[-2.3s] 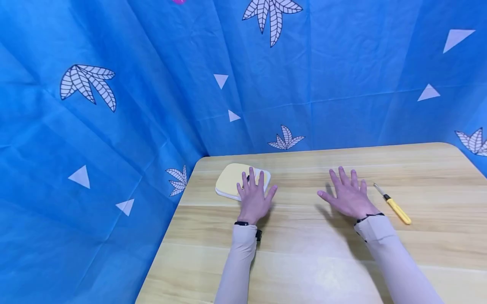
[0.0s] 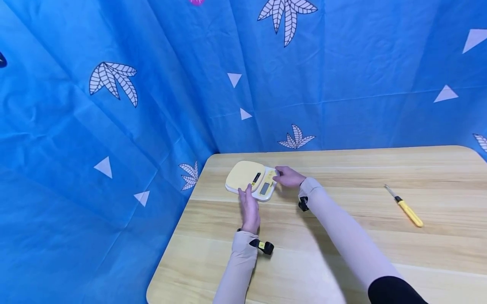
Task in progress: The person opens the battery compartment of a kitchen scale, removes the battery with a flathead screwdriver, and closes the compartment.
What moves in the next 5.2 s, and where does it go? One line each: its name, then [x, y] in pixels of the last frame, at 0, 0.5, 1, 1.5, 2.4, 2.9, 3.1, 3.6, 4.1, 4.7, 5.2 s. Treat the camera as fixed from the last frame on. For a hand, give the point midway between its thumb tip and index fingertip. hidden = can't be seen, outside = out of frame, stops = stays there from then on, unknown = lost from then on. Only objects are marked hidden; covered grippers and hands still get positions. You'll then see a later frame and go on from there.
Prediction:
yellow and white kitchen scale: [251, 181] [252, 180] [252, 180] [262, 182] [279, 186] [297, 191] [302, 193] [310, 195] stops
left hand: [240, 188] [240, 187] [240, 187] [241, 185] [256, 185] [273, 185] [279, 185] [287, 186] [287, 187] [286, 182] [289, 182]
right hand: [271, 172] [271, 172] [273, 171] [279, 182] [301, 194] [317, 203] [323, 206] [332, 209] [337, 209] [334, 191] [332, 189]

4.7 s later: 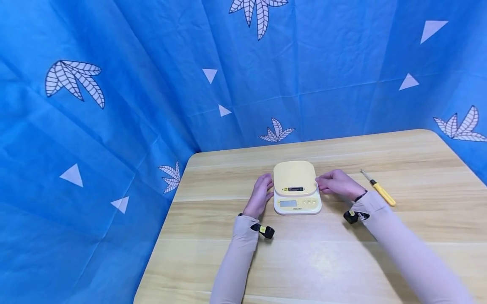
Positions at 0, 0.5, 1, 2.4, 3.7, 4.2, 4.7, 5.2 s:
yellow and white kitchen scale: [296, 187] [296, 188] [296, 188] [298, 176] [303, 183] [301, 191] [300, 197] [301, 198]
left hand: [268, 177] [272, 176] [274, 178] [273, 172] [274, 188] [274, 196] [273, 204] [275, 207]
right hand: [315, 181] [313, 180] [313, 181] [318, 170] [323, 185] [325, 196] [324, 206] [323, 211]

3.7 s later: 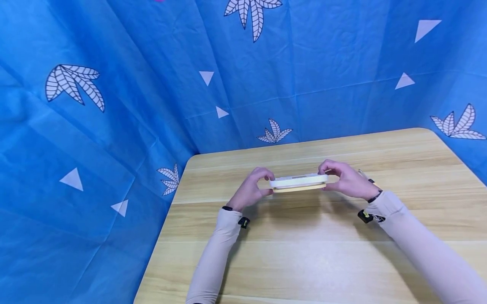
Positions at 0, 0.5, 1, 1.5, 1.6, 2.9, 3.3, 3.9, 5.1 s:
yellow and white kitchen scale: [299, 182] [297, 191] [297, 196] stops
left hand: [271, 187] [270, 195] [270, 204] [273, 206] [273, 206] [263, 177] [262, 172] [270, 171] [265, 177]
right hand: [319, 184] [321, 195] [321, 205] [320, 210] [319, 212] [322, 194] [323, 202] [321, 209] [323, 209]

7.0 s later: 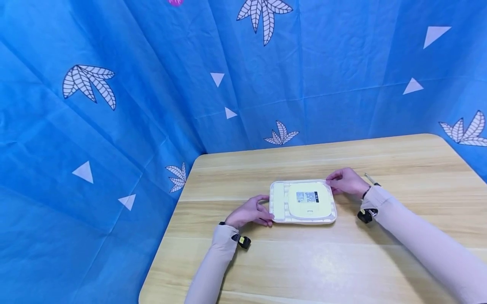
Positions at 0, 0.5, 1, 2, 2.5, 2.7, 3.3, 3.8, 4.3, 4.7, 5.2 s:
left hand: [270, 208] [270, 207] [270, 206] [271, 192] stops
right hand: [325, 183] [326, 184] [325, 184] [325, 184] [321, 184] [317, 190] [310, 209] [311, 213] [313, 215] [311, 213] [311, 209]

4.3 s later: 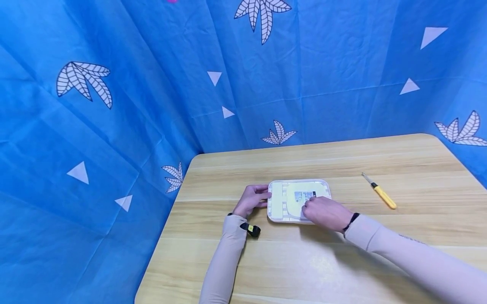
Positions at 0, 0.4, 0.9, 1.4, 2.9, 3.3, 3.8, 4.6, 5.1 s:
small white battery cover: [305, 209] [305, 208] [309, 205] [312, 200] [340, 200] [342, 205] [345, 208] stops
right hand: [310, 214] [308, 213] [309, 208] [311, 201] [343, 201] [345, 207] [349, 212] stops

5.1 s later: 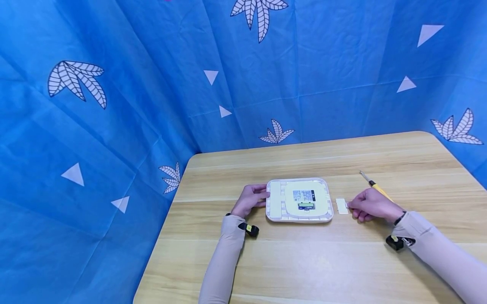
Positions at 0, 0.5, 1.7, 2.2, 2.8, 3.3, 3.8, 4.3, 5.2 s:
yellow-handled screwdriver: [377, 189] [377, 189] [377, 189] [376, 193] [375, 194] [372, 187] [359, 181] [343, 187] [332, 193]
right hand: [347, 210] [348, 209] [377, 186] [378, 193] [378, 197] [374, 183] [364, 177] [351, 180] [340, 188]

